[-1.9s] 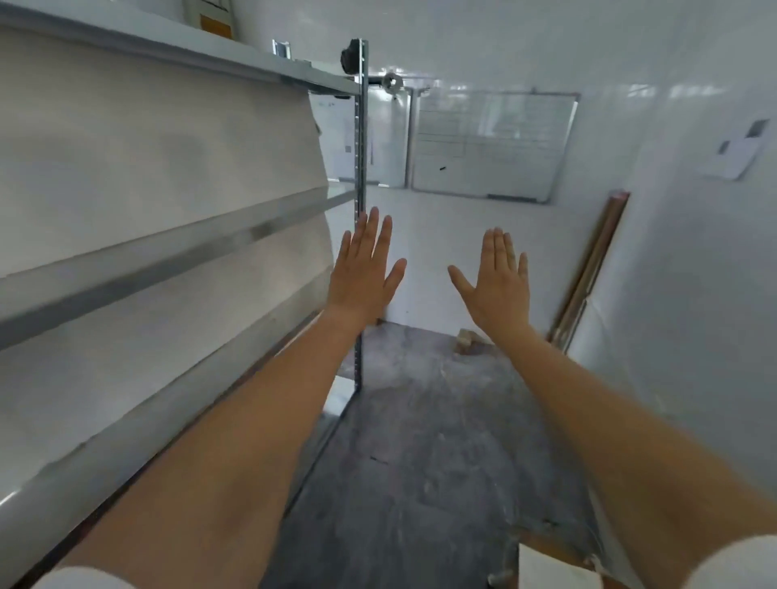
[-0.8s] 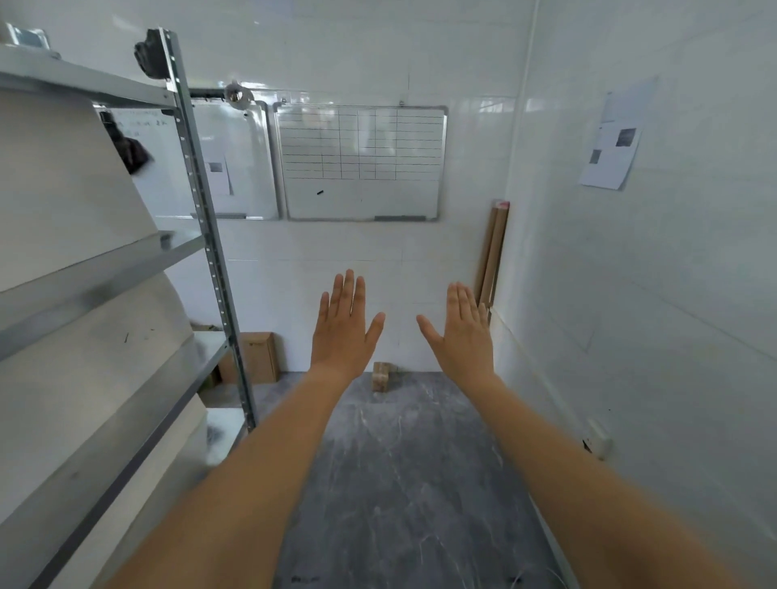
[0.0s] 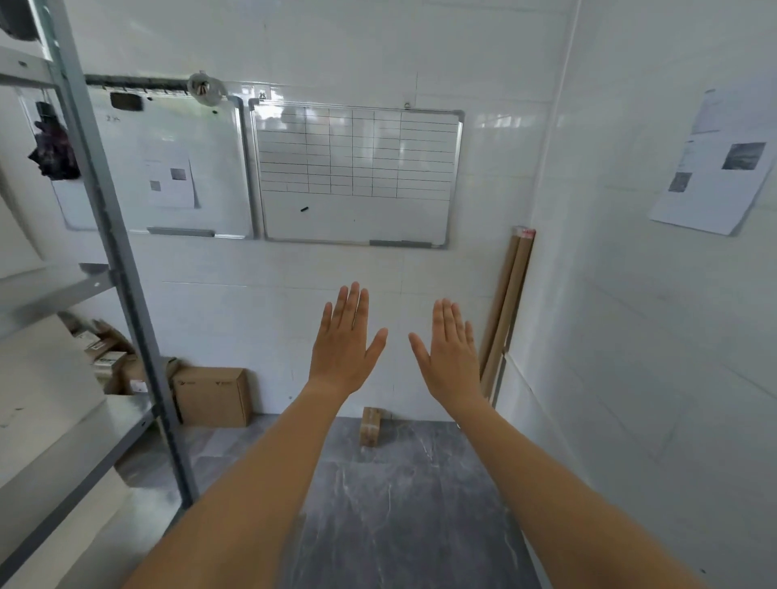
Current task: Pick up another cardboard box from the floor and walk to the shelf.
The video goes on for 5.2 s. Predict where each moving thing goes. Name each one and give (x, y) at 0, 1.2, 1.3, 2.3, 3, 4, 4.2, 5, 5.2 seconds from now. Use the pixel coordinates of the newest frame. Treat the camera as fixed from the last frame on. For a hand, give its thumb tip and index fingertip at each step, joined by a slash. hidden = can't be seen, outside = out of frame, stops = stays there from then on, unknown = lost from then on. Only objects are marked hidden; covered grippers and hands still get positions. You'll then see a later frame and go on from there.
small cardboard box with green 济南 note: (370, 426) (370, 426) (370, 426) (370, 426) (370, 426) (370, 424) (369, 425) (387, 363) (391, 330)
left hand: (385, 326)/(359, 287) (383, 270)/(372, 253) (383, 269)/(371, 253) (385, 295)/(375, 288) (371, 370)/(361, 367) (372, 427)/(362, 420) (373, 430)/(362, 420) (388, 360)/(373, 358) (386, 318)/(379, 325)
right hand: (413, 334)/(442, 301) (398, 273)/(411, 258) (397, 272)/(409, 258) (398, 301)/(405, 295) (390, 375)/(395, 375) (375, 426)/(374, 428) (373, 427)/(374, 430) (390, 366)/(390, 372) (394, 332)/(393, 338)

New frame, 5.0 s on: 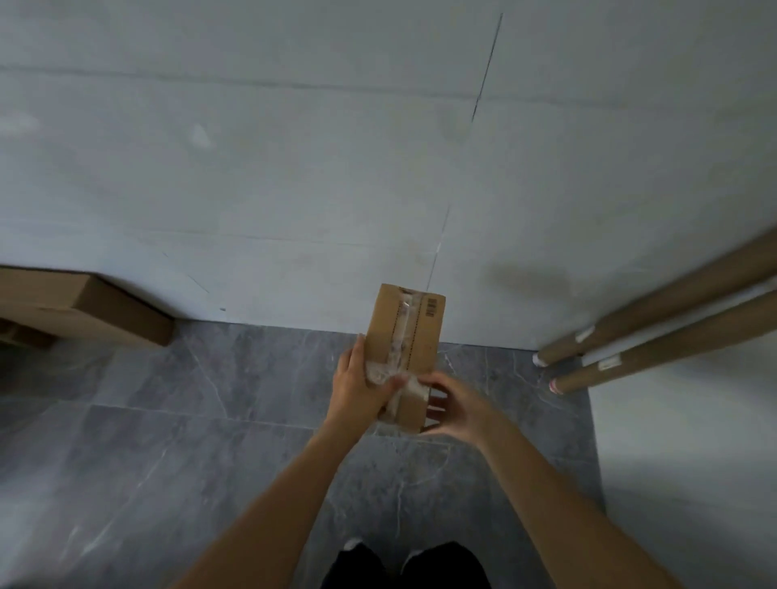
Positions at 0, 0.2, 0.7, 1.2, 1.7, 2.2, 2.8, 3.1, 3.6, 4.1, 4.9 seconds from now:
small cardboard box with green 济南 note: (403, 357) (421, 329) outside hidden hidden hidden hidden hidden hidden hidden hidden
left hand: (404, 371)/(359, 335) (398, 291)/(368, 287) unknown
right hand: (412, 384)/(410, 384) (434, 367)/(425, 372) unknown

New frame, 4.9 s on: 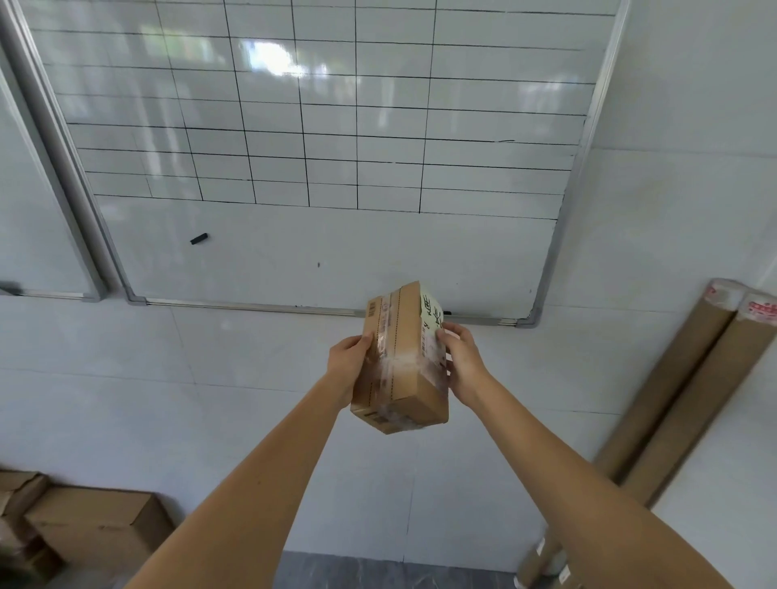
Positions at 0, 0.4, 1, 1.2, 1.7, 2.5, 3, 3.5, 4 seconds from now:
small cardboard box with green 济南 note: (402, 358) (409, 365) (420, 369) (421, 377) (418, 374) (397, 357) (400, 331) (365, 342) (393, 317)
left hand: (369, 333)/(376, 343) (394, 321)/(414, 353) (409, 332)/(413, 362) (410, 337)/(414, 369) (397, 376)/(395, 384) (351, 323)/(352, 340) (351, 305)/(333, 322) (340, 316)/(345, 326) (366, 289)/(378, 302)
right hand: (438, 334)/(437, 331) (426, 330)/(438, 337) (425, 314)/(418, 336) (431, 318)/(426, 342) (456, 317)/(450, 336) (446, 319)/(429, 336) (450, 321)/(434, 338) (415, 335)/(395, 379) (412, 292)/(393, 309)

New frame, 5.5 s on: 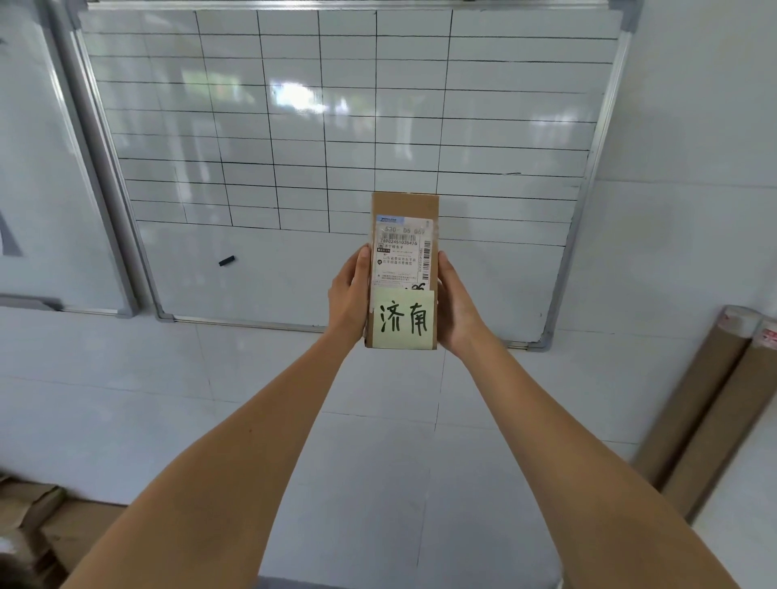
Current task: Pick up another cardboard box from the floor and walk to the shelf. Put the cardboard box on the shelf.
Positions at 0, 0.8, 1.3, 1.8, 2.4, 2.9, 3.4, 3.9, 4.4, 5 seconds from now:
small cardboard box with green 济南 note: (403, 271) (281, 299) (132, 300) outside hidden hidden hidden hidden hidden hidden
left hand: (365, 251)/(382, 257) (236, 268)/(251, 283) (73, 268)/(87, 286) outside unknown
right hand: (429, 253)/(405, 267) (305, 273)/(292, 293) (163, 268)/(144, 294) outside unknown

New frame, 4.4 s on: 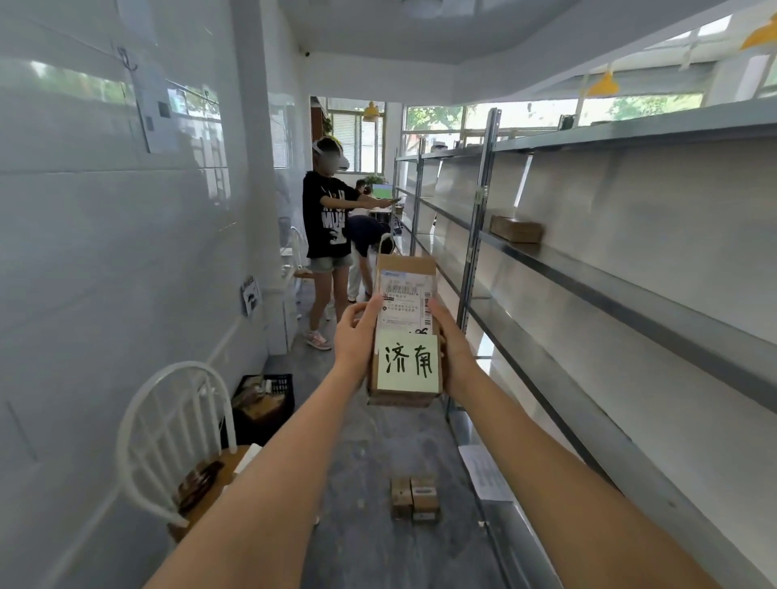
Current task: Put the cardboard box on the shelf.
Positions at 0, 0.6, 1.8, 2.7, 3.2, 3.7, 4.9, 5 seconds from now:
small cardboard box with green 济南 note: (406, 329) (408, 310) (376, 272) (415, 257) (411, 255) (403, 250) (422, 220) (422, 218)
left hand: (381, 298)/(379, 309) (390, 281)/(383, 294) (358, 250)/(357, 262) (399, 239)/(396, 248) (396, 238)/(395, 247) (390, 232)/(389, 243) (411, 204)/(411, 213) (410, 202)/(410, 211)
right hand: (416, 303)/(404, 318) (419, 284)/(404, 303) (382, 253)/(375, 269) (423, 237)/(415, 249) (419, 238)/(411, 250) (408, 232)/(405, 244) (431, 208)/(424, 218) (431, 206)/(423, 216)

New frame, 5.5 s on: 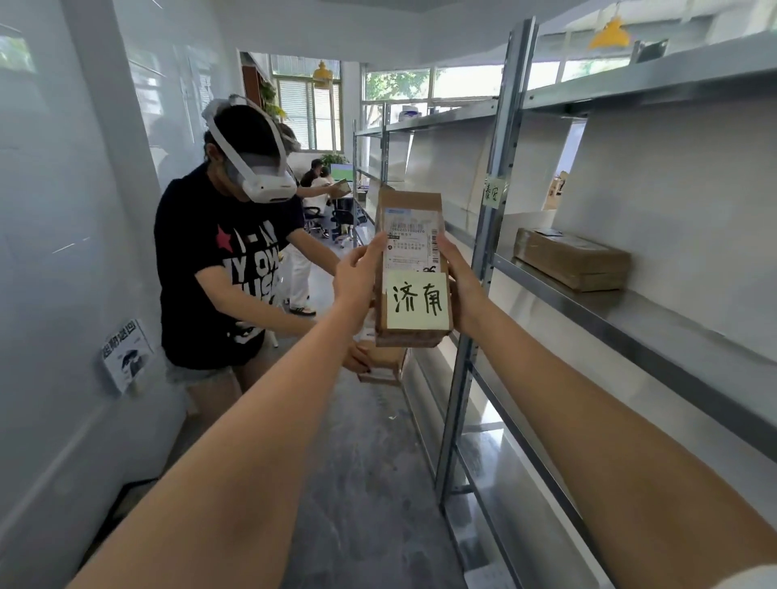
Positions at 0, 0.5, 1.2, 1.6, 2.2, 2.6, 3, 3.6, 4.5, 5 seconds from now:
small cardboard box with green 济南 note: (413, 268) (395, 271) (367, 271) (399, 278) (437, 259) (451, 281) (467, 299) (484, 329) (520, 366) (522, 367)
left hand: (386, 233)/(381, 250) (370, 241)/(370, 255) (346, 241)/(356, 258) (383, 251)/(390, 265) (427, 236)/(433, 247) (447, 257)/(451, 275) (465, 276)/(469, 292) (488, 310)/(488, 322) (506, 338)/(505, 350) (510, 347)/(517, 352)
right hand: (429, 238)/(415, 251) (412, 246)/(399, 263) (374, 248)/(374, 271) (418, 264)/(404, 275) (451, 244)/(442, 254) (464, 265)/(456, 281) (482, 285)/(473, 301) (498, 319)/(490, 333) (530, 362)/(546, 392) (525, 358)/(532, 400)

